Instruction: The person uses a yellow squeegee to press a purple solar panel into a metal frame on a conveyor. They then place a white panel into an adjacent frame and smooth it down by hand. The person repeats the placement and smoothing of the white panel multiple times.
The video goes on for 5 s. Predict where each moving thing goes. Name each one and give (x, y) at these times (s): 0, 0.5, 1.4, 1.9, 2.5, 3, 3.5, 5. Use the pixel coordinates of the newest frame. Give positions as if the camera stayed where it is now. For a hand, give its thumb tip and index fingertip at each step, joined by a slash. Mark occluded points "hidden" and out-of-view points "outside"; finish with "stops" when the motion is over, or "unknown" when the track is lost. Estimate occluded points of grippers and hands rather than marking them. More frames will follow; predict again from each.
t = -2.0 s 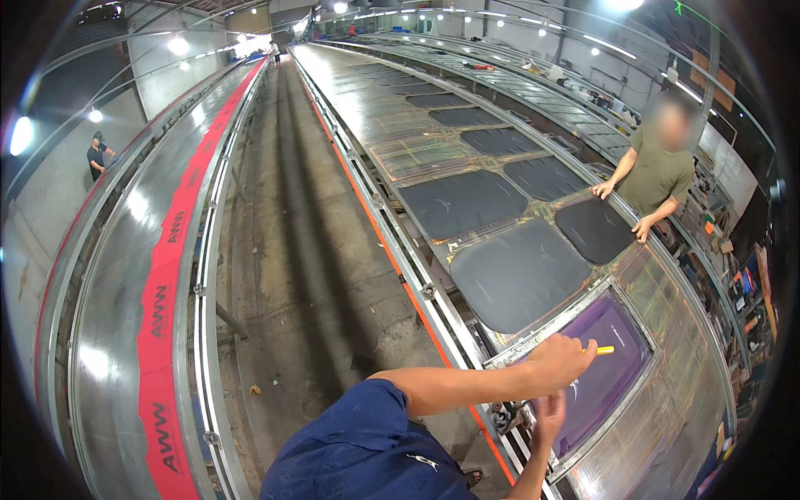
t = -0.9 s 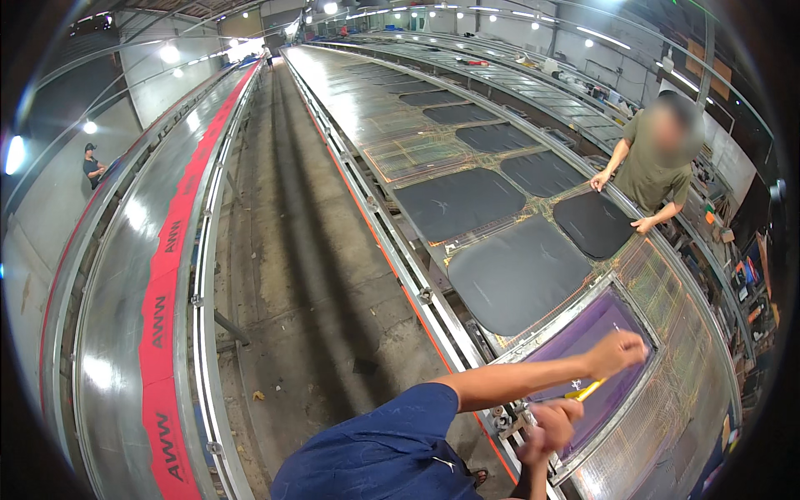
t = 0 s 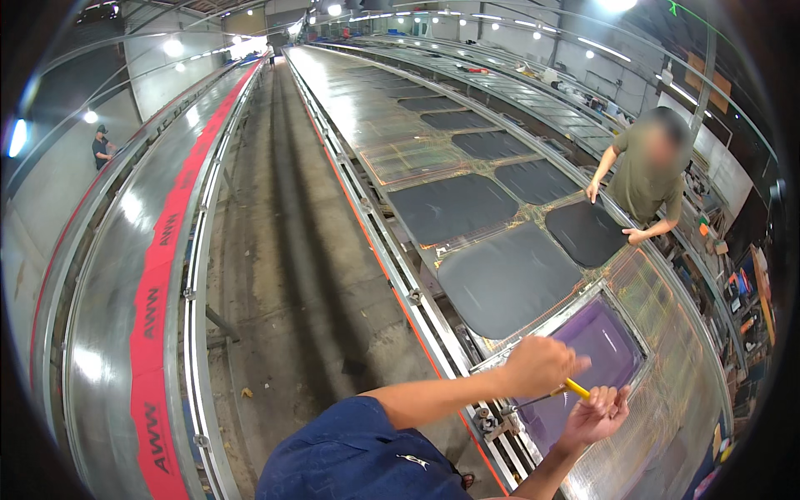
yellow T-handle wrench: (565, 386) (559, 388) (548, 387) (552, 394) (551, 397) (550, 397) (556, 403) (561, 405)
left hand: (582, 365)/(554, 368) (588, 362)/(572, 363) (575, 356)/(554, 356) (579, 363)/(559, 363) (578, 366)/(559, 366) (577, 368)/(560, 368) (579, 375)/(584, 365) (559, 409)/(580, 396)
right hand: (624, 400)/(625, 386) (572, 429)/(571, 422) (554, 427)/(555, 421) (560, 437)/(558, 430) (556, 441)/(557, 433) (557, 442)/(557, 434) (558, 443)/(560, 435) (603, 355)/(599, 339)

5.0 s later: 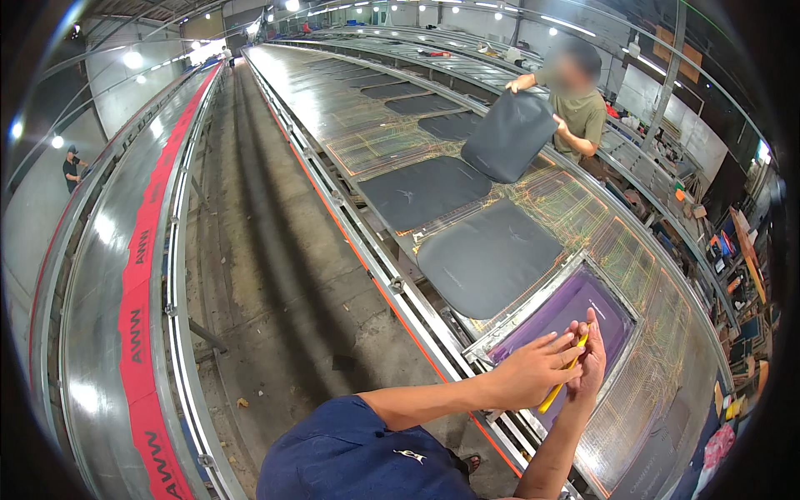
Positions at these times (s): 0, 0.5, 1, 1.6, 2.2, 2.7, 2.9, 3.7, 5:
yellow T-handle wrench: (560, 379) (567, 367) (565, 386) (569, 379) (561, 363) (573, 365) (581, 348) (538, 338) (575, 341)
left hand: (558, 383)/(579, 368) (576, 363)/(574, 340) (591, 373)/(589, 361) (567, 387)/(551, 371) (573, 399)/(555, 373) (584, 379)/(573, 359) (604, 352)/(591, 339) (557, 344)/(547, 341) (577, 356)/(556, 343)
right hand: (596, 325)/(589, 310) (619, 357)/(614, 352) (580, 405)/(603, 380) (632, 382)/(624, 371) (620, 406)/(609, 408) (525, 400)/(543, 383) (523, 390)/(527, 385) (492, 394)/(494, 381) (611, 323)/(607, 331)

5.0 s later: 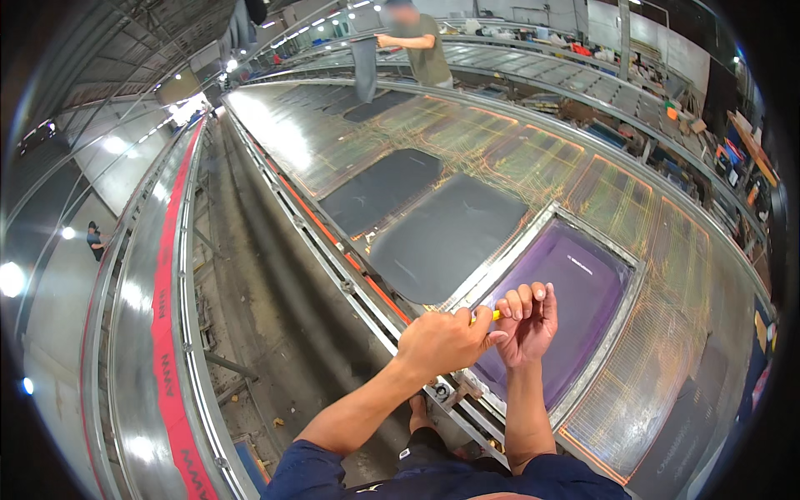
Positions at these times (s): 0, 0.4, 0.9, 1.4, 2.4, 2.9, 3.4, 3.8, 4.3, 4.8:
yellow T-handle wrench: (488, 317) (503, 325) (529, 325) (669, 385) (662, 393) stops
left hand: (500, 334)/(470, 321) (507, 342)/(483, 324) (544, 335)/(534, 317) (460, 372)/(458, 356) (426, 338)/(426, 325) (424, 346)/(425, 325) (415, 358)/(404, 334) (419, 343)/(403, 319) (571, 295)/(577, 272) (578, 299)/(583, 278)
right hand: (551, 285)/(540, 298) (571, 319)/(554, 334) (515, 374)/(518, 359) (644, 430)/(647, 429) (588, 374)/(613, 372) (579, 383)/(606, 377) (572, 396)/(602, 386) (569, 403)/(601, 389) stops

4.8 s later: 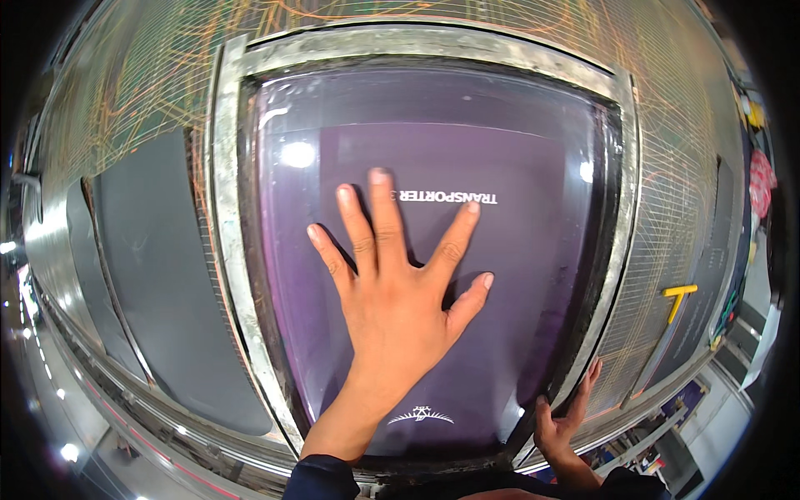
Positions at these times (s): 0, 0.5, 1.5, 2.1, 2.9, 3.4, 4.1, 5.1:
yellow T-handle wrench: (675, 306) (675, 306) (675, 306) (675, 306) (675, 306) (675, 306) (675, 306) (687, 284)
left hand: (482, 278)/(471, 209) (494, 282)/(489, 219) (496, 284)/(474, 213) (486, 288)/(462, 205) (487, 287)/(454, 213) (490, 278)/(458, 201) (389, 458)/(383, 447) (444, 437)/(438, 412)
right hand: (543, 401)/(587, 365) (538, 405)/(585, 366) (541, 406)/(587, 366) (549, 402)/(589, 367) (543, 404)/(588, 365) (543, 396)/(589, 360) (540, 356)/(583, 318) (653, 349)/(662, 342)

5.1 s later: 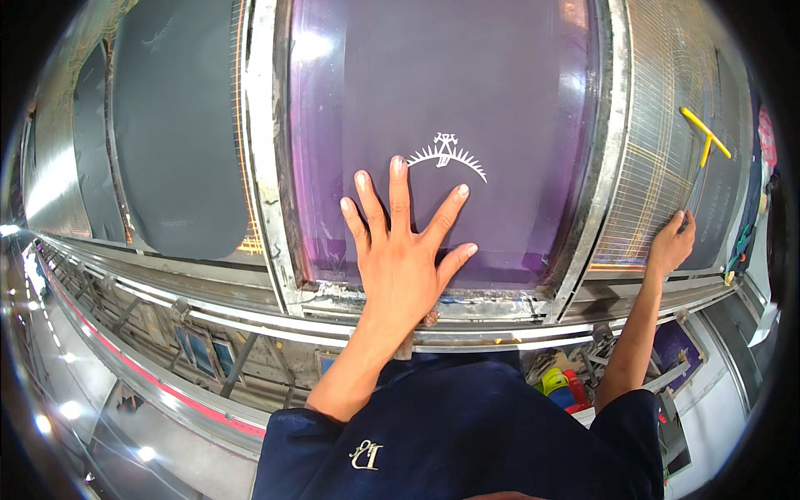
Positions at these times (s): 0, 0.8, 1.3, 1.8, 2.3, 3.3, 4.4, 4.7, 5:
yellow T-handle wrench: (705, 151) (741, 142) (203, 413) (279, 422) (357, 424) hidden (475, 428) outside outside
left hand: (468, 246)/(462, 191) (417, 255)/(390, 170) (181, 497)/(149, 475) outside outside outside/(329, 494) (485, 499)/outside (497, 494)/outside outside
right hand: (682, 212)/(689, 212) (687, 221)/(695, 208) (357, 324)/(332, 305) (381, 305)/(368, 293) (384, 311)/(367, 303) outside (416, 369)/(396, 332) (629, 485)/outside outside

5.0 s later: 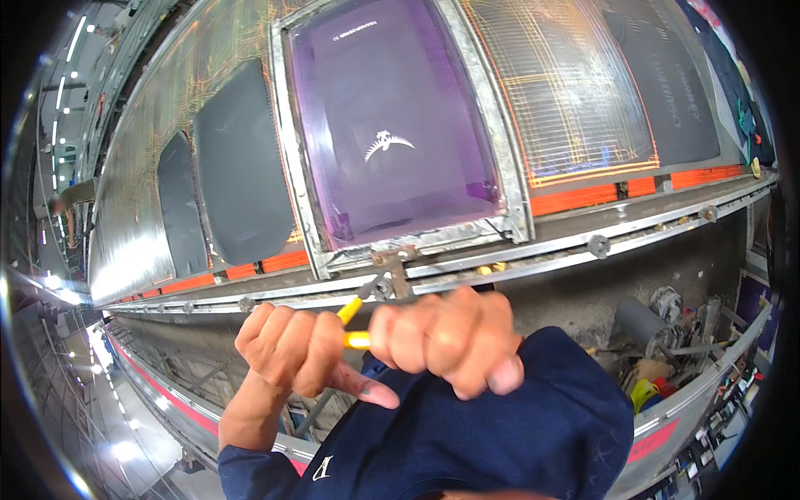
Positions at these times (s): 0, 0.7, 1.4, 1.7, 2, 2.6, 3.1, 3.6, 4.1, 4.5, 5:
yellow T-handle wrench: (350, 315) (588, 59) (634, 47) stops
left hand: (403, 392)/(323, 330) (326, 269)/(287, 229) (313, 254)/(308, 245) (338, 228)/(336, 216) (415, 194)/(395, 163) unknown
right hand: (516, 383)/(465, 387) (610, 152)/(607, 137) (500, 82)/(517, 61) (486, 87)/(505, 60) (482, 91)/(501, 67) (484, 88)/(501, 54) (486, 87)/(502, 55) stops

